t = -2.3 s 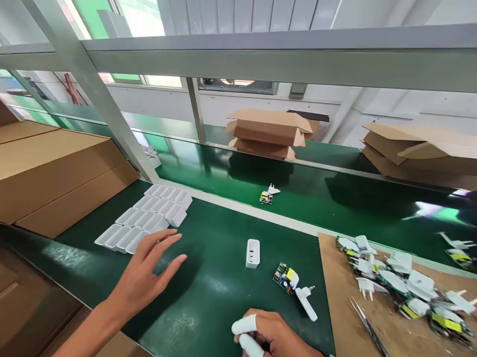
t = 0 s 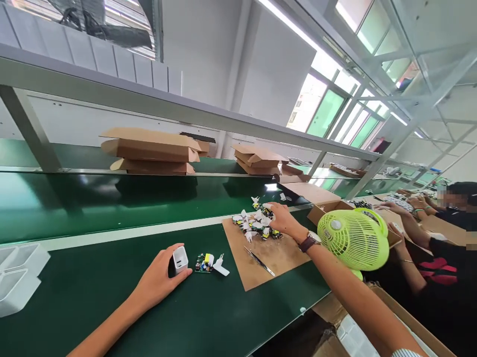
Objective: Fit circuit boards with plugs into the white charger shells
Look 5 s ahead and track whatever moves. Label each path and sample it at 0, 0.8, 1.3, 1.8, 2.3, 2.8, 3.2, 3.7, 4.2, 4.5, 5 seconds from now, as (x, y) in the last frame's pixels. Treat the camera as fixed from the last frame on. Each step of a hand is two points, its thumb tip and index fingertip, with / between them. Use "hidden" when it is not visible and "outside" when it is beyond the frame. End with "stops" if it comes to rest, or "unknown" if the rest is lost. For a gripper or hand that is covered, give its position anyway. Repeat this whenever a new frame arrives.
white charger shell: (180, 260) (181, 256) (174, 256) (182, 257) (174, 253) (176, 259) (177, 261) (178, 261) (183, 267) (183, 264) (179, 276)
circuit board with white plug: (209, 264) (206, 252) (202, 253) (200, 237) (187, 249) (188, 253) (187, 254) (186, 254) (189, 262) (184, 257) (177, 269)
circuit board with white plug: (256, 202) (256, 202) (256, 202) (256, 202) (256, 202) (256, 202) (256, 202) (256, 202) (256, 202) (200, 209) (237, 213)
left hand: (154, 261)/(150, 243) (151, 271)/(146, 244) (145, 266)/(135, 241) (150, 277)/(149, 251) (140, 267)/(145, 242) (140, 269)/(150, 244) (142, 272)/(151, 247) (146, 272)/(152, 246) (152, 283)/(154, 257) (149, 282)/(157, 254) (148, 278)/(151, 261)
right hand: (241, 216)/(229, 206) (180, 264)/(173, 252) (184, 262)/(173, 247) (178, 250)/(179, 224) (169, 265)/(161, 242) (171, 265)/(162, 242) (169, 267)/(161, 243) (169, 268)/(161, 242) (170, 250)/(166, 229) (165, 216)/(170, 212) (208, 210)/(205, 202)

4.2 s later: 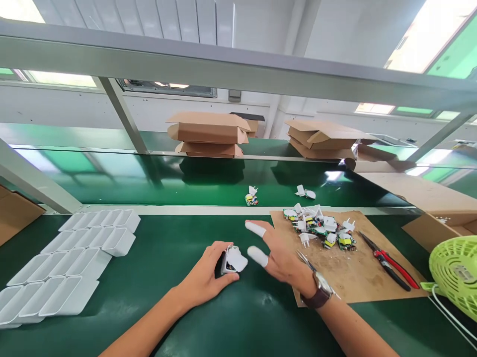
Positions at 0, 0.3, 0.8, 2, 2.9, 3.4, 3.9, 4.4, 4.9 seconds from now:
white charger shell: (229, 263) (227, 260) (225, 271) (226, 265) (224, 255) (229, 256) stops
circuit board with white plug: (236, 259) (227, 252) (224, 264) (226, 255) (226, 245) (224, 254) (232, 246) (230, 249) (223, 251)
circuit board with white plug: (252, 196) (248, 198) (303, 211) hidden hidden hidden hidden hidden hidden
circuit board with white plug: (305, 192) (305, 192) (305, 192) (272, 195) (285, 241) stops
left hand: (198, 267)/(200, 243) (195, 264)/(203, 241) (195, 260)/(197, 244) (201, 263)/(206, 250) (186, 246)/(182, 220) (187, 249)/(186, 241) (192, 253)/(183, 225) (192, 257)/(182, 229) (186, 249)/(184, 251)
right hand: (216, 243)/(213, 220) (211, 201)/(217, 198) (261, 204)/(258, 194) (234, 195)/(235, 188) (201, 253)/(192, 239) (199, 255)/(189, 246) (203, 257)/(192, 251) (203, 259)/(193, 248) (200, 257)/(190, 252)

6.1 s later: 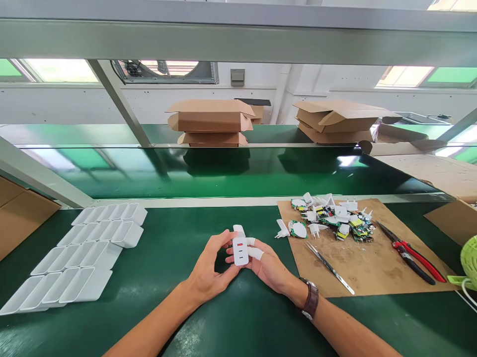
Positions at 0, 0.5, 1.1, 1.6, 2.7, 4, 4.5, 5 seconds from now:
white charger shell: (240, 251) (245, 249) (272, 227) (261, 217) stops
circuit board with white plug: (239, 232) (266, 231) (276, 218) (263, 209) stops
circuit board with white plug: (294, 229) (294, 229) (294, 229) (294, 229) (266, 265) (240, 250) stops
white charger shell: (127, 234) (127, 234) (127, 234) (152, 230) (228, 235) (224, 248) (224, 251) (224, 252)
left hand: (203, 255)/(194, 227) (195, 243)/(187, 219) (218, 215)/(218, 199) (114, 229)/(114, 216) (193, 243)/(193, 242) (191, 250)/(189, 225) (189, 251)/(194, 229) (190, 252)/(194, 228)
right hand: (210, 245)/(200, 238) (209, 241)/(202, 228) (200, 267)/(185, 262) (209, 279)/(188, 287) (230, 246)/(223, 243) (218, 256)/(207, 243) (217, 257)/(205, 246) (218, 256)/(203, 242)

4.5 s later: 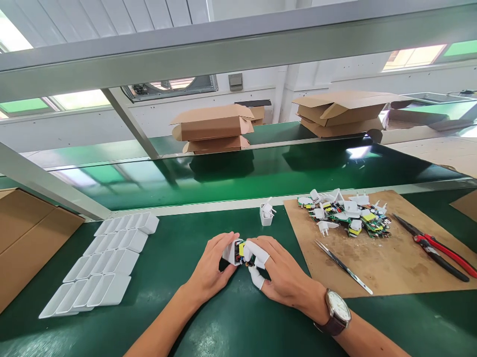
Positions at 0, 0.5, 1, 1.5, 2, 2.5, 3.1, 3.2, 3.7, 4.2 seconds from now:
circuit board with white plug: (244, 252) (245, 252) (246, 255) (243, 246) (238, 243) (238, 252) (232, 245) (231, 246) (230, 249) (246, 241)
white charger shell: (233, 252) (232, 253) (234, 256) (246, 250) (245, 248) (247, 254) (239, 254) stops
left hand: (199, 253)/(201, 231) (199, 255)/(201, 231) (202, 256)/(204, 232) (205, 255)/(203, 227) (206, 253)/(210, 233) (212, 266)/(194, 225) (199, 249)/(198, 237) (198, 248)/(196, 236) (197, 248)/(194, 237) (206, 260)/(191, 232)
right hand: (226, 258)/(212, 248) (226, 257)/(210, 244) (222, 259)/(209, 249) (223, 256)/(208, 246) (219, 258)/(206, 248) (224, 254)/(211, 253) (217, 256)/(206, 246) (217, 257)/(206, 246) (216, 258)/(206, 252) (215, 246)/(205, 239)

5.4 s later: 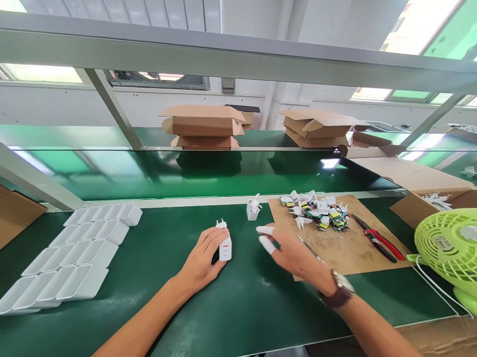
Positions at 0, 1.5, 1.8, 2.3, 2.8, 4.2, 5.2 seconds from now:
white charger shell: (225, 247) (230, 251) (230, 252) (229, 250) (229, 249) (233, 254) (219, 243)
metal tweezers: (310, 249) (278, 247) (268, 248) (257, 244) (256, 256) (312, 244) (298, 252)
left hand: (191, 247)/(198, 231) (203, 262)/(200, 238) (203, 261)/(199, 238) (203, 260)/(201, 239) (203, 258)/(205, 238) (200, 257)/(203, 238) (194, 249)/(191, 227)
right hand: (232, 235)/(222, 230) (242, 251)/(235, 248) (225, 249)/(218, 250) (215, 247)/(209, 252) (215, 257)/(209, 256) (264, 239)/(259, 231) (198, 235)/(187, 232)

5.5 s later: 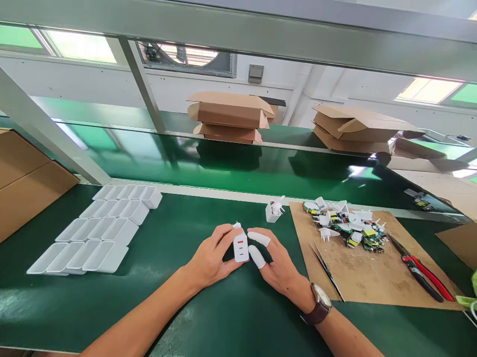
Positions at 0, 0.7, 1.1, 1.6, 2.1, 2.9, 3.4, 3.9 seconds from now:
circuit board with white plug: (238, 226) (251, 227) (249, 240) (261, 239) (254, 235) (282, 214) (290, 212) (290, 212)
white charger shell: (241, 248) (242, 246) (255, 247) (262, 260) (256, 254) (283, 226) (290, 226) (290, 226)
left hand: (209, 247)/(211, 225) (208, 248)/(202, 226) (210, 253)/(208, 224) (211, 249)/(208, 226) (210, 249)/(206, 222) (224, 209)/(219, 188) (137, 206)/(136, 194) unknown
right hand: (221, 246)/(215, 232) (213, 243)/(210, 232) (217, 243)/(207, 238) (217, 237)/(210, 232) (216, 235)/(207, 230) (234, 218)/(236, 199) (236, 225)/(240, 205) (273, 249)/(267, 239)

